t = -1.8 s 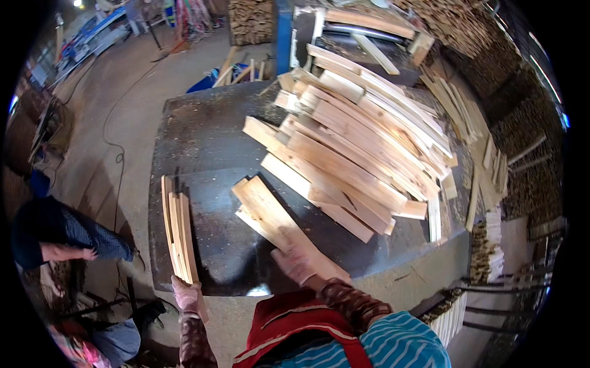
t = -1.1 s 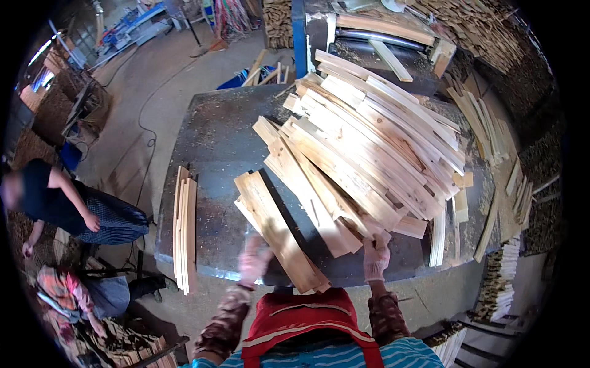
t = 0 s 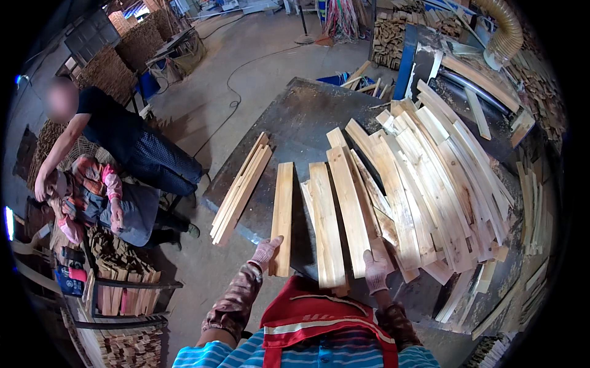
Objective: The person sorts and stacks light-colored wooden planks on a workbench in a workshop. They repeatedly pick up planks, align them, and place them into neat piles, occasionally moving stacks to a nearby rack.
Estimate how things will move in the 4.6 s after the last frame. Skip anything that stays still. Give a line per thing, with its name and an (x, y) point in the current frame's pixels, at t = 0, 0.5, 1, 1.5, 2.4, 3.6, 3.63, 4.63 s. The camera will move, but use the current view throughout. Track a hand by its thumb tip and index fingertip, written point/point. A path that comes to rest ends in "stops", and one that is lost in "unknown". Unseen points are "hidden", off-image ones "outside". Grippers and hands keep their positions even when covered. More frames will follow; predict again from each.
yellowish wooden plank: (282, 217) (301, 203) (316, 200) (253, 187) (249, 200) hidden hidden hidden
pale wooden plank: (348, 210) (337, 201) (325, 199) (260, 190) (250, 195) stops
long honey-colored plank: (326, 221) (326, 214) (325, 209) (324, 203) (293, 210) (328, 102) stops
brown-streaked wooden plank: hidden hidden hidden hidden (356, 181) (332, 171) (330, 173) (345, 192)
left hand: (283, 236)/(284, 241) (298, 234)/(302, 234) (313, 227)/(314, 221) (248, 219)/(243, 212) (277, 185)/(283, 184) (343, 201)/(329, 187) (339, 204)/(324, 188) (340, 214)/(344, 202)
right hand: (367, 252)/(367, 257) (356, 246)/(354, 249) (338, 247)/(337, 249) (329, 243)/(339, 224) (341, 238)/(335, 234) (358, 240)/(374, 223) (371, 241)/(389, 226) (384, 240)/(396, 225)

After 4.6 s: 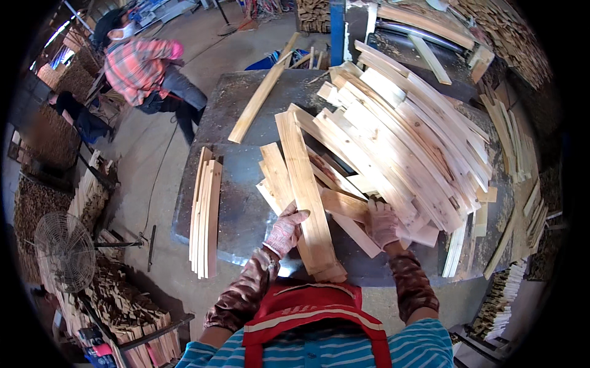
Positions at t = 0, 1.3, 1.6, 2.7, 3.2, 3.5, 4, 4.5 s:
stack of mixed tan planks: (281, 189) (281, 189) (281, 189) (281, 189) (281, 189) (281, 189) (281, 214) (294, 205)
brown-streaked wooden plank: (304, 191) (289, 210) (285, 213) (286, 215) hidden hidden hidden hidden
knotty tan plank: hidden (335, 194) (336, 205) (250, 224) (270, 215) (253, 197) (398, 153) (497, 242)
cream wooden plank: hidden (321, 209) (321, 209) (313, 185) (291, 199) (287, 196) hidden hidden
left hand: (308, 215)/(308, 199) (290, 221)/(291, 216) (290, 228)/(275, 224) (249, 217)/(257, 214) (270, 212)/(277, 210) (259, 202)/(265, 198) (289, 218)/(268, 211) (348, 202)/(327, 194)
right hand: (363, 220)/(371, 201) (353, 216)/(359, 210) (354, 216)/(352, 214) (336, 243)/(353, 221) (311, 250)/(319, 232) (279, 269)/(290, 238) (387, 254)/(410, 228) (469, 265)/(475, 268)

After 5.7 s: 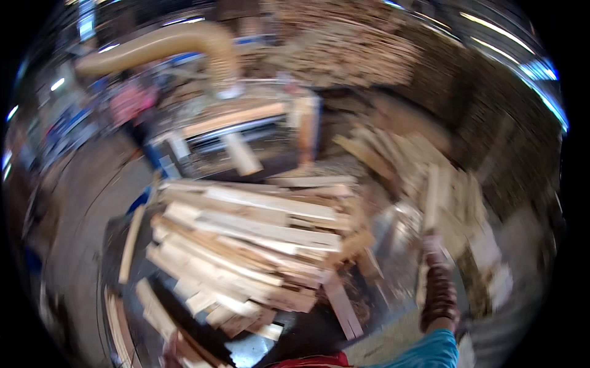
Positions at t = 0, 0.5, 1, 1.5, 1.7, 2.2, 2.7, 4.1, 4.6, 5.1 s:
stack of mixed tan planks: (171, 327) (181, 338) (181, 324) (182, 317) (190, 328) (186, 331) (182, 329) (187, 324) (159, 330) (159, 330)
cream wooden plank: hidden (174, 329) (176, 316) hidden hidden hidden hidden hidden hidden hidden
pale plank with small knots: hidden hidden hidden hidden hidden hidden hidden (223, 258) (150, 305) (157, 323)
left hand: (180, 320)/(178, 321) (182, 331)/(176, 339) (182, 329)/(185, 334) (179, 328)/(183, 337) (194, 343)/(189, 348) (183, 338)/(173, 335) (184, 327)/(170, 318) (189, 342)/(188, 339) (165, 321)/(175, 316) (149, 329)/(169, 328)
right hand: (424, 230)/(432, 225) (245, 320)/(240, 315) (189, 338)/(199, 332) (198, 330)/(205, 332) (217, 341)/(225, 341) (215, 345)/(216, 335) (261, 324)/(267, 302) (263, 276)/(269, 270) (201, 329)/(201, 316) (276, 289)/(270, 267)

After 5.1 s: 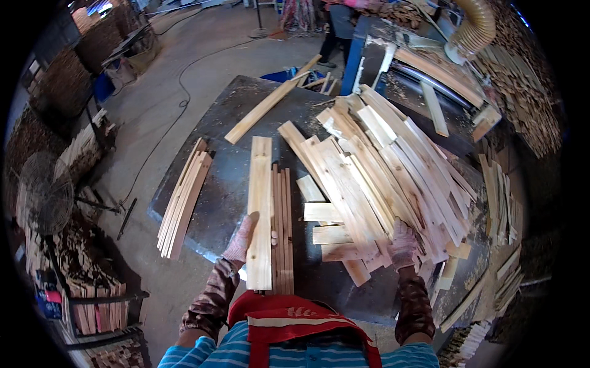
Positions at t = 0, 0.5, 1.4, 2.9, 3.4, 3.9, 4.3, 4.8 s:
pale plank with small knots: (260, 212) (238, 211) (251, 219) hidden hidden hidden hidden hidden
smooth pale plank: hidden hidden (338, 193) (233, 215) (244, 210) (221, 200) (214, 203) (191, 206)
whitish wooden plank: hidden hidden hidden (275, 213) (253, 208) (230, 200) (223, 205) (199, 209)
light wooden plank: hidden hidden hidden hidden hidden hidden (349, 193) (347, 218)
left hand: (248, 216)/(269, 222) (237, 221)/(240, 220) (262, 228)/(251, 207) (230, 221)/(229, 225) (246, 217)/(250, 218) (231, 220)/(225, 214) (214, 218)/(210, 217) (186, 224)/(176, 212)
right hand: (389, 240)/(399, 218) (360, 257)/(371, 244) (333, 256)/(336, 246) (297, 229)/(285, 231) (264, 233)/(268, 237) (343, 250)/(354, 235) (365, 262)/(372, 247) (355, 257)/(353, 253)

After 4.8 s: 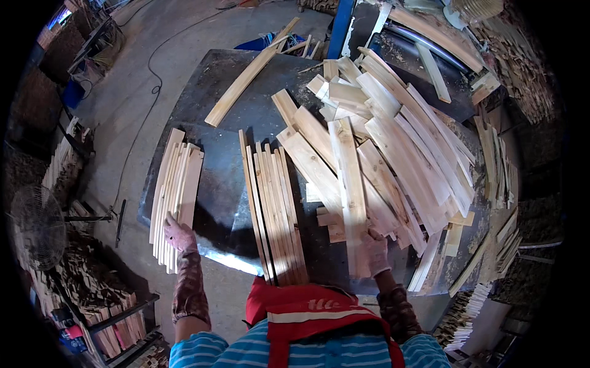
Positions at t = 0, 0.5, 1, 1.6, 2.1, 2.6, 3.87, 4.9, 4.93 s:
light wooden plank: (351, 195) (320, 204) (285, 194) (198, 205) (187, 219) hidden hidden hidden hidden
grey-streaked pale plank: hidden hidden hidden (316, 185) (298, 203) (193, 214) hidden hidden hidden
tan wooden plank: hidden hidden hidden hidden hidden (323, 201) (448, 211) (480, 265) (480, 265)
left hand: (180, 225)/(167, 214) (199, 231)/(190, 216) (245, 214)/(236, 203) (203, 233)/(196, 230) (220, 217)/(203, 208) (201, 233)/(183, 223) (397, 241)/(396, 237) (314, 255)/(312, 258) (314, 255)/(313, 259)
right hand: (363, 235)/(361, 231) (345, 232)/(342, 225) (303, 234)/(300, 224) (341, 225)/(346, 206) (333, 240)/(311, 236) (343, 259)/(343, 240) (391, 258)/(393, 247) (458, 236)/(458, 240) (460, 240)/(461, 243)

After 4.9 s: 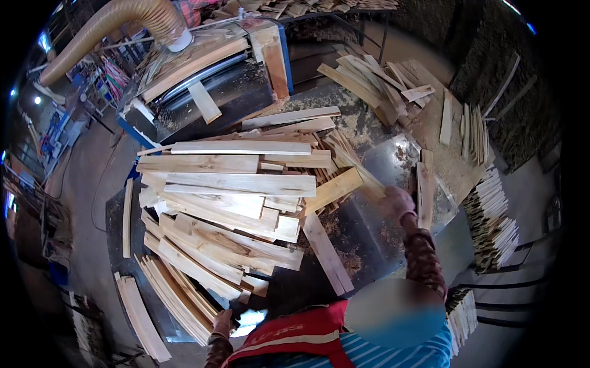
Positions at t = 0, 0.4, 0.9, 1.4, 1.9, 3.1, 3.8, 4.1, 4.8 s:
brownish wooden plank: (358, 170) (364, 207) hidden hidden hidden hidden hidden hidden hidden
pale plank with dark knot: hidden (188, 267) (152, 302) (150, 315) (176, 298) hidden hidden hidden hidden
whitish wooden plank: hidden hidden (115, 318) (113, 317) (120, 304) (139, 309) (114, 317) stops
beige wooden plank: hidden hidden hidden (191, 273) (191, 273) (190, 265) (161, 283) (143, 305) (110, 235)
left hand: (230, 310)/(235, 312) (240, 298)/(238, 291) (167, 313)/(178, 302) (163, 328)/(168, 316) (194, 323)/(194, 319) (153, 317)/(156, 319) (150, 301)/(151, 294) (138, 301)/(142, 295) (156, 274)/(163, 273)
right hand: (372, 199)/(380, 199) (380, 255)/(380, 248) (194, 338)/(189, 310) (182, 315)/(180, 316) (189, 302)/(182, 308) (224, 292)/(222, 287) (189, 310)/(187, 306) (217, 309)/(216, 290) (223, 303)/(230, 294)

